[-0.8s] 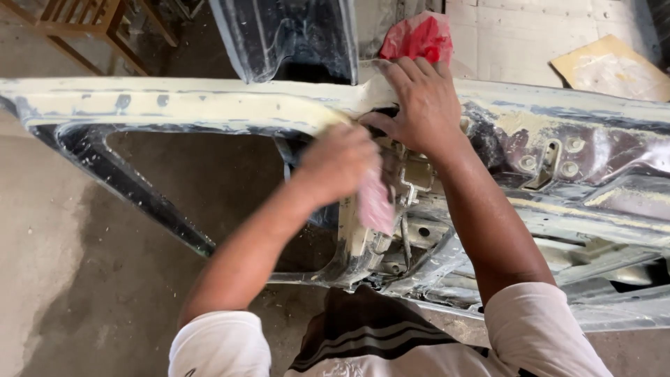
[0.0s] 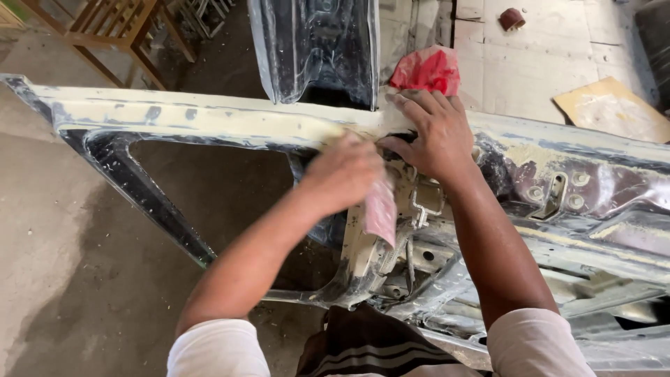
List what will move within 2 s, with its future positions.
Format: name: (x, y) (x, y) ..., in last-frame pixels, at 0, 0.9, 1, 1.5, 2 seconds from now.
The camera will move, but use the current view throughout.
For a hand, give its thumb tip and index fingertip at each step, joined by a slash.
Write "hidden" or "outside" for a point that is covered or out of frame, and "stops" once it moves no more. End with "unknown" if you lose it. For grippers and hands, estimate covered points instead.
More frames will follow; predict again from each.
pink sandpaper sheet: (379, 208) (394, 217) (376, 196) (379, 194) (385, 196)
left hand: (375, 183)/(376, 181) (382, 178)/(377, 179) (371, 177)/(367, 175) (364, 166)/(364, 163) (376, 177)/(368, 179)

